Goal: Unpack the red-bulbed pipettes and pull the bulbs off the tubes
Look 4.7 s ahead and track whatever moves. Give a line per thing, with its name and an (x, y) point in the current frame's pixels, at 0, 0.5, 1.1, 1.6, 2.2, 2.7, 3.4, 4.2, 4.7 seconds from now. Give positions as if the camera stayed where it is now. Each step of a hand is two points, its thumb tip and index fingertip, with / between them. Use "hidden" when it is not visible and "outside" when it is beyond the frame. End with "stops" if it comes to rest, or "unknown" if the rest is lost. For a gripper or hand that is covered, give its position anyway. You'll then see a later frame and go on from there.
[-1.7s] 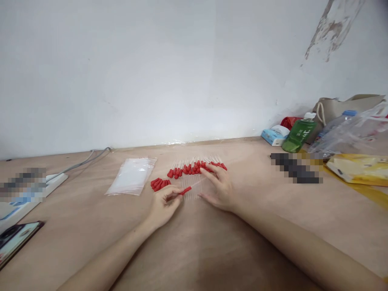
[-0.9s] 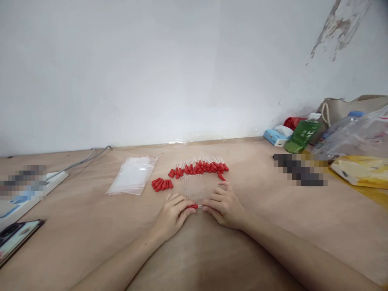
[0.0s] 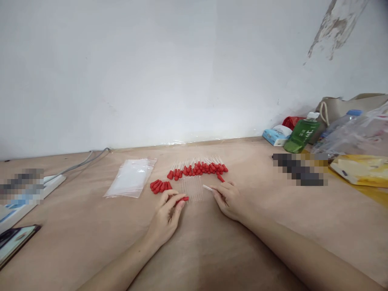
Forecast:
red pipette bulb: (185, 199) (151, 173) (144, 173) hidden hidden hidden hidden hidden hidden
clear pipette tube: (209, 188) (206, 180) (203, 190) hidden hidden hidden hidden hidden hidden
red pipette bulb: (170, 175) (170, 175) (170, 175) hidden hidden hidden (184, 204) (191, 208) (190, 207)
clear pipette tube: hidden hidden hidden hidden hidden hidden (196, 199) (200, 207) (201, 205)
left hand: (180, 203)/(186, 196) (150, 174)/(147, 171) (152, 170)/(152, 171) (176, 172)/(171, 176) (175, 175)/(173, 176) unknown
right hand: (216, 192)/(212, 190) (212, 181)/(210, 183) (203, 188)/(203, 187) (207, 183)/(202, 183) (203, 189)/(201, 179) (204, 188)/(202, 179) (199, 200)/(196, 194) (204, 206)/(200, 206) (213, 202)/(204, 204)

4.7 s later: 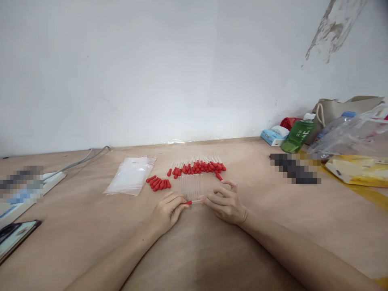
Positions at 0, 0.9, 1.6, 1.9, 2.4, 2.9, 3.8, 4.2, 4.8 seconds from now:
red pipette bulb: (189, 203) (143, 176) hidden hidden hidden hidden hidden hidden hidden
clear pipette tube: (199, 202) (204, 186) hidden hidden hidden hidden hidden hidden hidden
red pipette bulb: (169, 172) (169, 172) (170, 171) (166, 168) (187, 195) (190, 206) (191, 210) (179, 199) (144, 158)
clear pipette tube: hidden (173, 164) (172, 164) (168, 163) (203, 192) (203, 206) (202, 210) (217, 184) (208, 174)
left hand: (185, 204)/(186, 204) (154, 175)/(149, 177) (173, 171)/(167, 178) (168, 167)/(163, 175) (185, 197)/(183, 197) (192, 210)/(193, 205) (189, 210)/(189, 216) (176, 199)/(178, 201) (145, 161)/(140, 155)
right hand: (210, 199)/(202, 201) (207, 184)/(204, 184) (200, 201)/(199, 180) (203, 195)/(201, 179) (204, 195)/(203, 179) (206, 205)/(203, 205) (208, 210)/(204, 210) (223, 187)/(219, 185) (213, 176)/(209, 175)

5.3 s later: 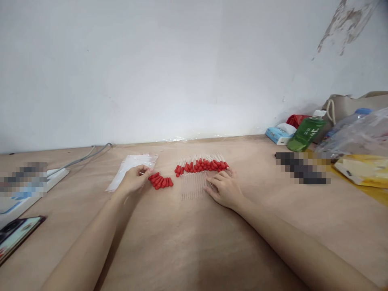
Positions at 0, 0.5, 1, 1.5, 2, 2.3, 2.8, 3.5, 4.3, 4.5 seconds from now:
red pipette bulb: (178, 170) (178, 169) (175, 166) (189, 204) (192, 209) (180, 203) (156, 170) (149, 175) hidden hidden
clear pipette tube: hidden hidden (181, 158) (202, 202) (203, 209) (213, 200) (220, 178) (211, 185) hidden hidden
left hand: (155, 170)/(151, 175) (180, 167)/(174, 170) (177, 166)/(174, 169) (189, 206)/(186, 206) (194, 211)/(193, 211) (181, 206)/(182, 208) (155, 173)/(156, 164) (159, 174)/(155, 174) (178, 168)/(175, 170) (177, 163)/(174, 165)
right hand: (206, 187)/(207, 181) (205, 189)/(206, 183) (213, 180)/(210, 172) (209, 205)/(206, 198) (207, 209)/(208, 210) (219, 200)/(217, 203) (225, 180)/(219, 178) (211, 182)/(213, 181) (216, 179)/(214, 173) (217, 179)/(215, 173)

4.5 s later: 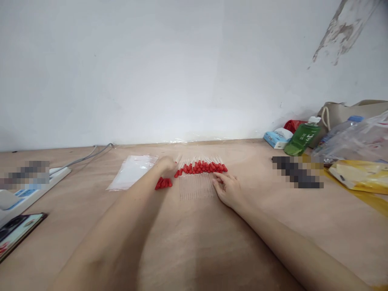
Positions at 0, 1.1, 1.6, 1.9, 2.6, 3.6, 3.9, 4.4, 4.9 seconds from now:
red pipette bulb: (175, 167) (192, 198) (193, 201) (186, 197) (150, 168) hidden hidden hidden hidden
clear pipette tube: (179, 159) (202, 198) (201, 201) (205, 193) (212, 183) hidden hidden hidden hidden
red pipette bulb: hidden (177, 174) (177, 174) (177, 174) (177, 174) (177, 174) (178, 171) (183, 189) (190, 195)
clear pipette tube: hidden hidden hidden hidden hidden (182, 166) (182, 164) (197, 184) (201, 194)
left hand: (177, 165)/(174, 166) (192, 200)/(193, 199) (190, 202)/(192, 204) (185, 199)/(187, 199) (149, 171)/(146, 168) (172, 172)/(169, 174) (177, 172)/(173, 175) (180, 192)/(179, 191) (189, 198)/(191, 191)
right hand: (215, 180)/(213, 175) (204, 199)/(204, 200) (205, 200)/(203, 201) (210, 193)/(207, 193) (214, 181)/(212, 181) (214, 182)/(215, 181) (216, 181)/(216, 181) (210, 189)/(209, 176) (203, 196)/(201, 195)

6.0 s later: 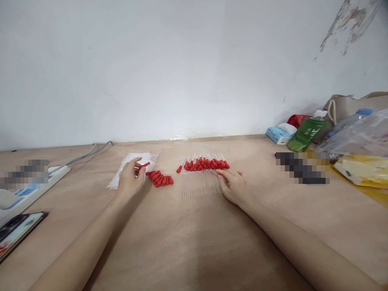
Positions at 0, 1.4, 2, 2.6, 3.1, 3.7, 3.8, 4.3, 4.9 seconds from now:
red pipette bulb: (179, 170) (176, 163) (193, 193) (194, 198) (167, 171) (152, 170) (150, 170) hidden hidden
clear pipette tube: (184, 161) (182, 158) (205, 193) (204, 198) (216, 176) (214, 177) (213, 179) hidden hidden
left hand: (145, 167)/(143, 158) (179, 162)/(174, 167) (194, 195)/(191, 195) (192, 197)/(192, 199) (165, 174)/(168, 167) (153, 171)/(152, 170) (153, 170)/(151, 170) (182, 169)/(178, 167) (182, 164)/(183, 163)
right hand: (221, 176)/(217, 173) (216, 178)/(216, 178) (209, 193)/(206, 188) (209, 198)/(209, 199) (219, 179)/(216, 176) (217, 177)/(215, 175) (217, 177)/(215, 177) (209, 183)/(212, 179) (212, 179)/(214, 177)

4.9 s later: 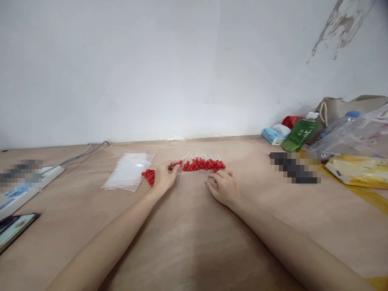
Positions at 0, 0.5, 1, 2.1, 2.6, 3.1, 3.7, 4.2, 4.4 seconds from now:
red pipette bulb: (178, 164) (179, 183) (188, 198) (187, 202) (156, 174) (151, 178) hidden hidden hidden
clear pipette tube: (186, 158) (192, 175) (197, 198) (196, 202) (210, 174) (208, 180) hidden hidden hidden
left hand: (178, 165)/(179, 163) (176, 190)/(180, 185) (185, 200)/(188, 194) (183, 202)/(184, 204) (152, 178)/(156, 172) (154, 180)/(158, 176) (159, 185)/(161, 176) (174, 181)/(169, 181) (170, 175)/(169, 178)
right hand: (208, 180)/(209, 178) (205, 185)/(206, 170) (199, 197)/(199, 196) (203, 200)/(202, 201) (217, 175)/(214, 174) (210, 178)/(208, 178) (203, 185)/(207, 179) (208, 182)/(209, 179) (210, 180)/(210, 177)

